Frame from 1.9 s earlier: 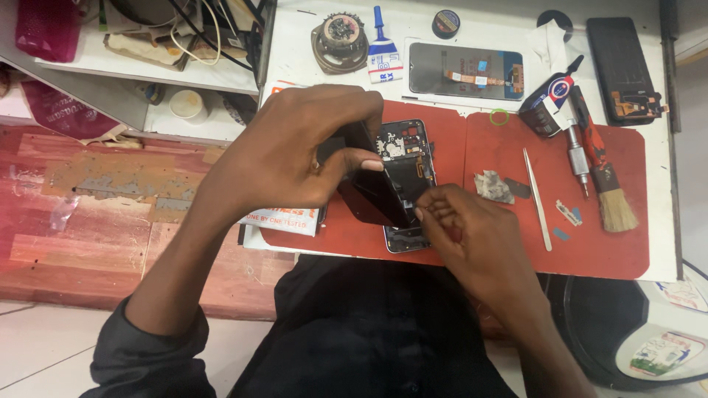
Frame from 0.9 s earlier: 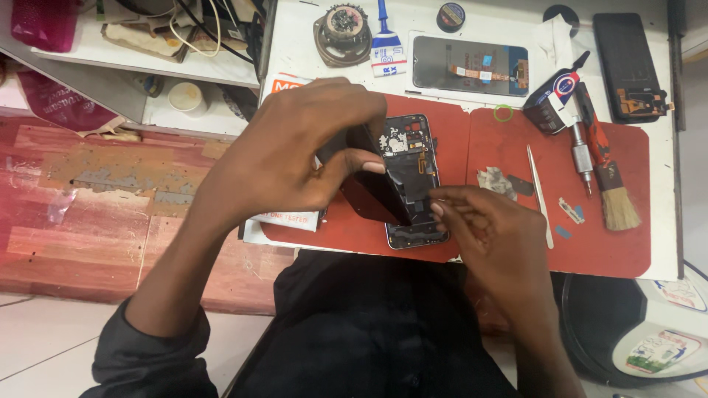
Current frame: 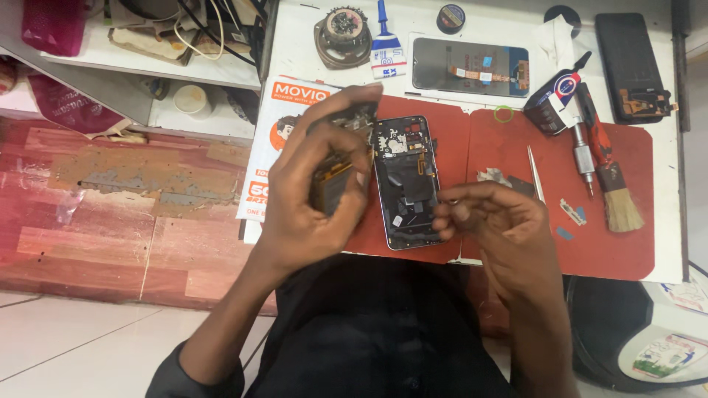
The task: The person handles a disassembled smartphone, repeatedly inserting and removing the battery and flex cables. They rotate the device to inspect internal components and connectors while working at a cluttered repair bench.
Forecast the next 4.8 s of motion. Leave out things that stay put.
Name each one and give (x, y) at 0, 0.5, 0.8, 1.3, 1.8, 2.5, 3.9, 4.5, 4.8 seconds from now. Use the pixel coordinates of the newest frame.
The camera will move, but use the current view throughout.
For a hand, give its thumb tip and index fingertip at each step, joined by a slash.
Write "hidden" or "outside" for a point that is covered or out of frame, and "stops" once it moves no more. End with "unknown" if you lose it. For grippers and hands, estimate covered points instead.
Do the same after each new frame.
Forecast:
opened smartphone with yellow-edged battery: (335, 171) (334, 169) (336, 169) (345, 167) (349, 166) (362, 163) (367, 161) (367, 162) (359, 165)
left hand: (356, 177)/(359, 159) (373, 164)/(353, 115) (375, 158)/(320, 121) (380, 156)/(349, 128) (395, 163)/(372, 132) (403, 168)/(369, 110) (397, 161)/(374, 109) (406, 165)/(355, 101) (396, 164)/(336, 110)
right hand: (455, 205)/(444, 194) (449, 203)/(437, 185) (438, 192)/(433, 171) (426, 182)/(422, 157) (422, 162)/(429, 132) (415, 140)/(416, 122) (413, 147)/(400, 123) (419, 144)/(414, 126) (413, 133)/(407, 117)

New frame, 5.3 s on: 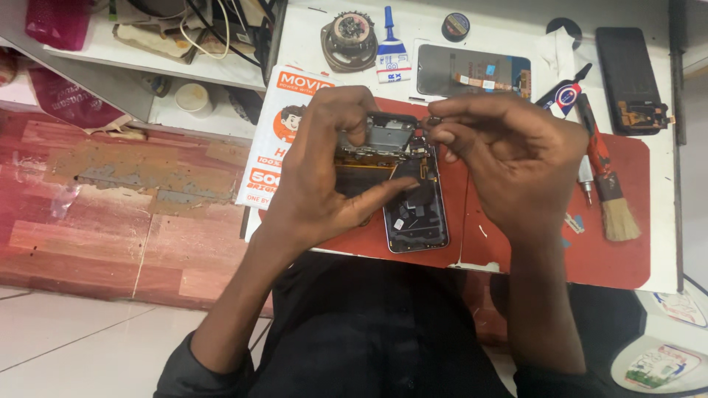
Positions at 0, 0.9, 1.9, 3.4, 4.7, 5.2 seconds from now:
opened smartphone with yellow-edged battery: (365, 168) (378, 173) (395, 161) (397, 162) (396, 161) (375, 170)
left hand: (411, 185)/(363, 126) (420, 201)/(385, 138) (413, 173)/(418, 145) (415, 174)/(422, 154) (415, 179)/(411, 136) (388, 142)/(384, 116)
right hand: (442, 118)/(446, 99) (425, 135)/(421, 109) (445, 123)/(445, 110) (446, 122)/(452, 116) (435, 131)/(435, 111) (434, 142)/(418, 115)

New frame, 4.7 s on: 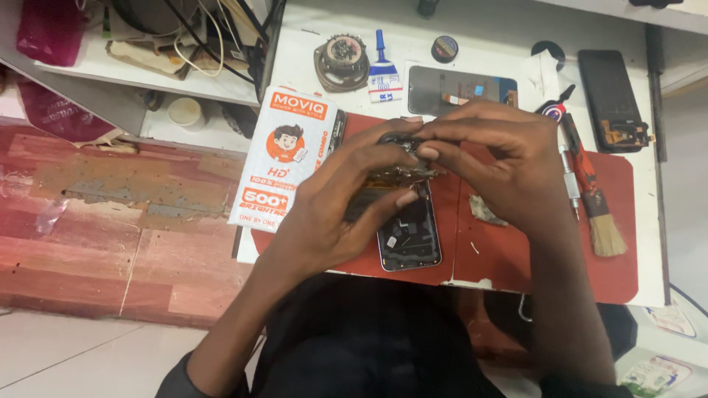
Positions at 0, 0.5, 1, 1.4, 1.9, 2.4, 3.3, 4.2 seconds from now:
opened smartphone with yellow-edged battery: (389, 179) (368, 188) (362, 186) (368, 186) (371, 188) (366, 180) (365, 177) (360, 181)
left hand: (408, 197)/(403, 155) (381, 161)/(376, 136) (347, 152)/(368, 113) (352, 148)/(369, 120) (351, 155)/(363, 123) (354, 151)/(363, 106) (352, 143)/(356, 105) (378, 139)/(358, 110)
right hand: (427, 150)/(427, 130) (426, 160)/(410, 134) (411, 155)/(405, 134) (407, 152)/(403, 132) (396, 150)/(393, 134) (404, 142)/(398, 119) (406, 146)/(393, 119) (406, 146)/(390, 122)

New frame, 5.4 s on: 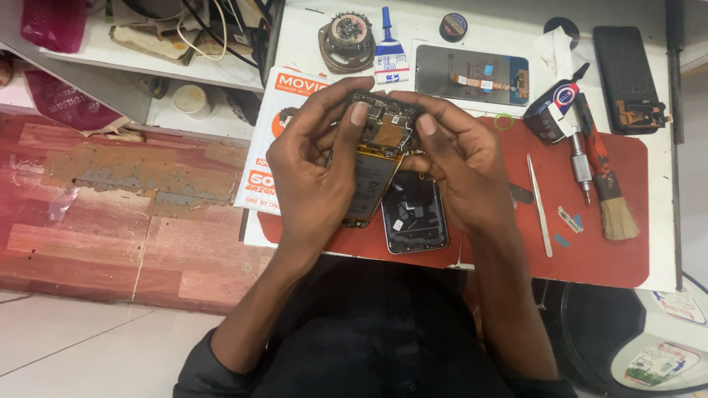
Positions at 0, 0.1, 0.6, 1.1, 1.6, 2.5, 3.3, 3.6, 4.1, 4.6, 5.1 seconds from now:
opened smartphone with yellow-edged battery: (374, 160) (374, 161) (376, 166) (395, 185) (404, 196) (406, 201) (403, 202) (421, 217) (411, 238) (421, 228) (410, 221)
left hand: (364, 110)/(367, 82) (364, 109)/(366, 83) (358, 106)/(358, 81) (376, 132)/(389, 93) (393, 160)/(391, 98) (404, 154)/(404, 104) (407, 161)/(386, 106) (418, 206)/(413, 124) (390, 217)/(416, 210) (407, 222)/(424, 201) (395, 187)/(428, 166)
right hand: (422, 117)/(400, 102) (421, 115)/(400, 101) (410, 142)/(397, 110) (422, 156)/(419, 123) (433, 169)/(434, 125) (437, 176)/(437, 135) (428, 177)/(430, 129) (442, 176)/(425, 139) (422, 205)/(415, 149) (424, 216)/(431, 137) (416, 223)/(427, 139)

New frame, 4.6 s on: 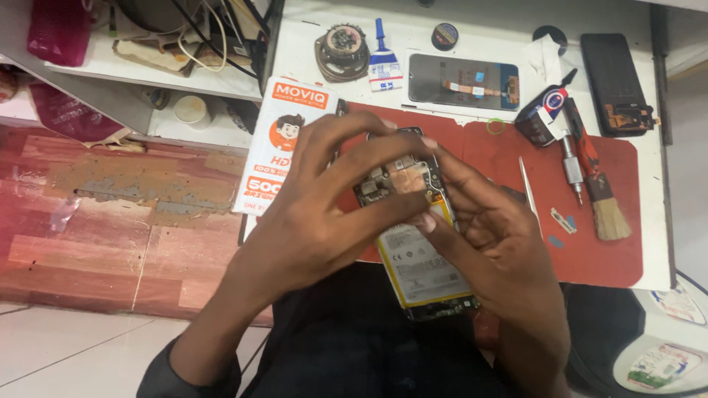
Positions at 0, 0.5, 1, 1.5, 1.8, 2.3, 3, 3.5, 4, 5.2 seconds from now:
opened smartphone with yellow-edged battery: (416, 230) (405, 224) (424, 210) (425, 207) (421, 208) (418, 209) (424, 191) (425, 190) (442, 186) (422, 193)
left hand: (402, 224)/(418, 204) (391, 191)/(421, 170) (387, 208)/(385, 191) (384, 196)/(384, 177) (381, 197)/(386, 178) (380, 190)/(379, 174) (421, 227)/(371, 138) (420, 224)/(377, 147) (418, 219)/(402, 169) (417, 221)/(385, 150)
right hand: (419, 219)/(425, 142) (412, 226)/(421, 144) (436, 215)/(466, 130) (435, 227)/(481, 142) (430, 231)/(480, 146) (430, 227)/(472, 142) (430, 200)/(455, 126) (420, 201)/(456, 115) (428, 209)/(459, 121) (422, 199)/(438, 144)

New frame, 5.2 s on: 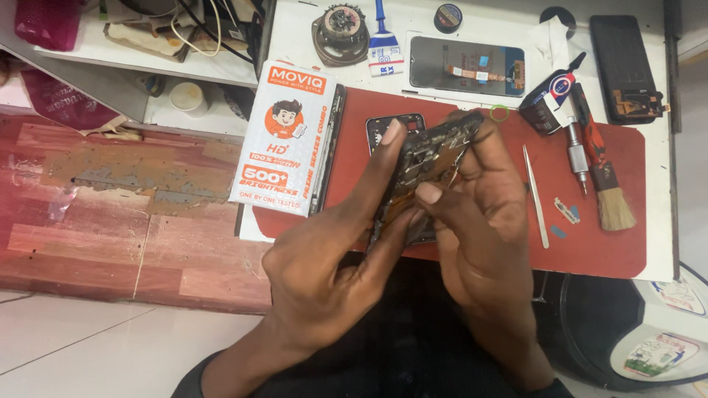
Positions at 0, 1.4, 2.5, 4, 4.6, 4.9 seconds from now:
left hand: (417, 211)/(385, 137) (407, 220)/(364, 139) (411, 219)/(371, 134) (413, 228)/(373, 147) (395, 200)/(372, 130) (395, 200)/(379, 141)
right hand: (423, 188)/(439, 131) (428, 188)/(434, 126) (424, 191)/(435, 136) (452, 189)/(440, 152) (443, 184)/(444, 134) (439, 189)/(453, 140)

